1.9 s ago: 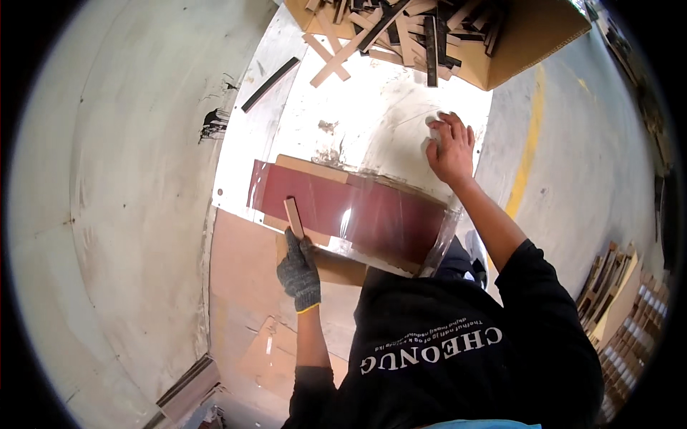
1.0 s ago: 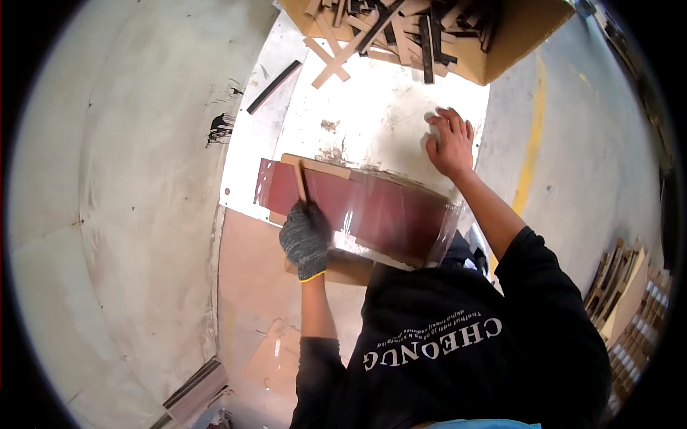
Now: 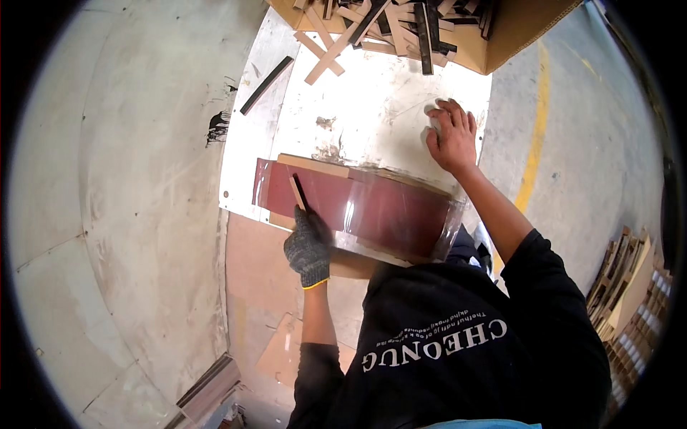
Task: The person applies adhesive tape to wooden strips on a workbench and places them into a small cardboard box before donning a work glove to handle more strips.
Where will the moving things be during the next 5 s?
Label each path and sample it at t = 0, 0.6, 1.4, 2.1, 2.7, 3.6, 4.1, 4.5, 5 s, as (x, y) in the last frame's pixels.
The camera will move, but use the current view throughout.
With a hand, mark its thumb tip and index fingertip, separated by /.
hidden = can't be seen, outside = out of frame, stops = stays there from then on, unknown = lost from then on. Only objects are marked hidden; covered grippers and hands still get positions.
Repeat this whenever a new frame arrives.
wooden strip with dark edge: hidden hidden hidden (406, 103) (396, 232) (362, 200) (396, 208) (376, 176) (370, 182)
left hand: (314, 217)/(298, 208) (325, 221)/(305, 205) (291, 249)/(279, 243) (413, 140)/(393, 137) (413, 260)/(395, 244) (389, 224)/(367, 216) (408, 227)/(390, 222) (394, 202)/(372, 190) (382, 208)/(362, 200)
right hand: (435, 132)/(434, 114) (440, 133)/(440, 114) (434, 129)/(432, 109) (422, 143)/(417, 121) (434, 132)/(428, 116) stops

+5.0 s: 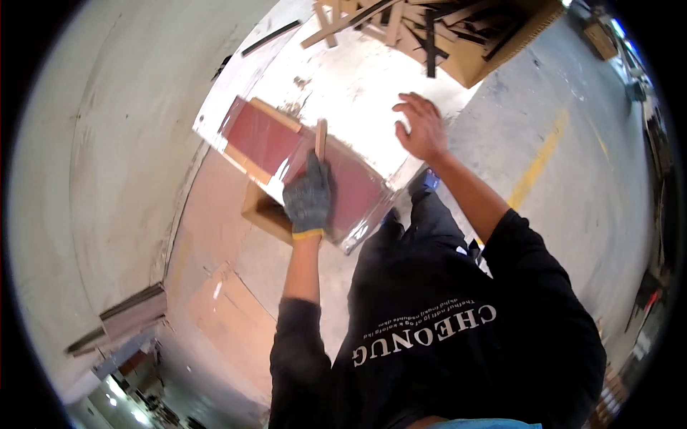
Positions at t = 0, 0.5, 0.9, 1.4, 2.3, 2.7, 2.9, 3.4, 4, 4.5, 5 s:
wooden strip with dark edge: (321, 143) (288, 222) hidden hidden hidden hidden hidden hidden hidden hidden hidden
black-faced wooden strip: (430, 44) (430, 44) (423, 42) (313, 175) (319, 197) (328, 160) (329, 159) (330, 154) (310, 119) hidden hidden
left hand: (323, 169)/(308, 156) (267, 193)/(249, 189) (438, 67)/(418, 64) (330, 203)/(313, 186) (319, 221)/(308, 199) (327, 190)/(315, 175) (331, 183)/(317, 170) (333, 177)/(322, 164) (312, 148)/(298, 139) (253, 189)/(239, 175) (386, 39)/(368, 26)
right hand: (403, 121)/(400, 110) (408, 120)/(404, 107) (397, 132)/(398, 113) (406, 124)/(402, 115) (414, 120)/(409, 114) (412, 119)/(407, 113) (411, 119)/(407, 113) (410, 120)/(406, 115) (395, 119)/(393, 107) (399, 164)/(377, 148) (511, 158)/(486, 142)

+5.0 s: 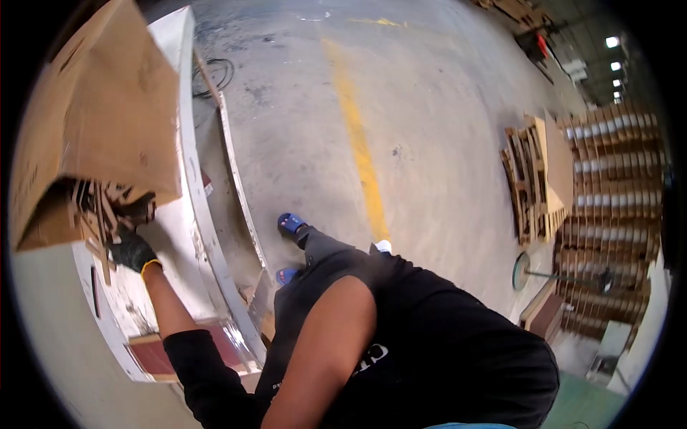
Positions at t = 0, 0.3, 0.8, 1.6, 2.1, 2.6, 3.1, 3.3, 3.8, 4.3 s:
wooden strip with dark edge: hidden hidden (227, 345) (187, 314) (164, 323) (211, 328) (176, 305) (221, 341) (186, 377) hidden
left hand: (124, 229)/(111, 231) (117, 224)/(112, 227) (242, 360)/(237, 360) (208, 339)/(203, 336) (188, 343)/(192, 348) (221, 344)/(214, 347) (202, 328)/(186, 323) (238, 354)/(223, 352) (202, 376)/(191, 379) (145, 301)/(139, 298)
right hand: (237, 213)/(217, 225) (194, 219)/(174, 244) (193, 275)/(180, 265) (198, 264)/(183, 262) (199, 262)/(185, 260) (198, 264)/(184, 262) (198, 264)/(185, 265) (201, 262)/(187, 262) (201, 261)/(186, 261) (193, 206)/(212, 190)

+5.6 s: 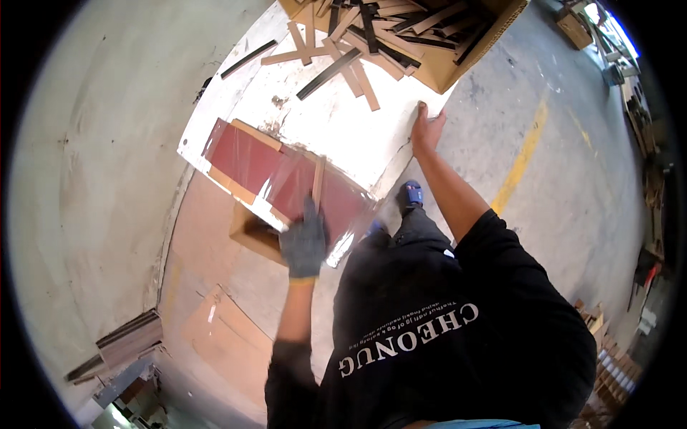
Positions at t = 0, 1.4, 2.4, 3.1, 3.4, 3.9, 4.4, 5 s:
tan wooden strip: (318, 184) (321, 203) hidden hidden hidden hidden hidden hidden
dark-faced wooden strip: (328, 74) (328, 74) (328, 74) (328, 74) (328, 74) (328, 74) (342, 72) (294, 117)
left hand: (319, 215)/(307, 197) (331, 226)/(315, 211) (284, 185)/(268, 179) (325, 99)/(312, 81) (375, 64)/(346, 44) (347, 69)/(338, 63) (323, 91)/(315, 88) (296, 137)/(302, 129)
right hand: (423, 103)/(441, 107) (424, 104)/(443, 109) (414, 107)/(436, 111) (406, 112)/(428, 117) (398, 110)/(422, 115) (405, 109)/(428, 115) stops

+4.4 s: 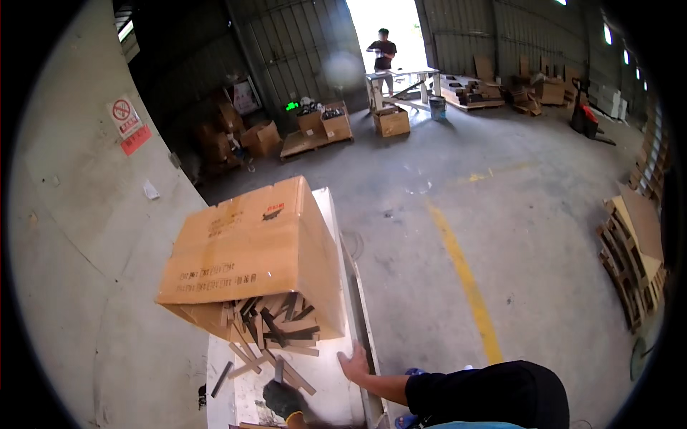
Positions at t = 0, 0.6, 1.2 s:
dark-faced wooden strip: (279, 373) (268, 421) outside
left hand: (282, 385)/(276, 385) (284, 425)/(284, 418) outside

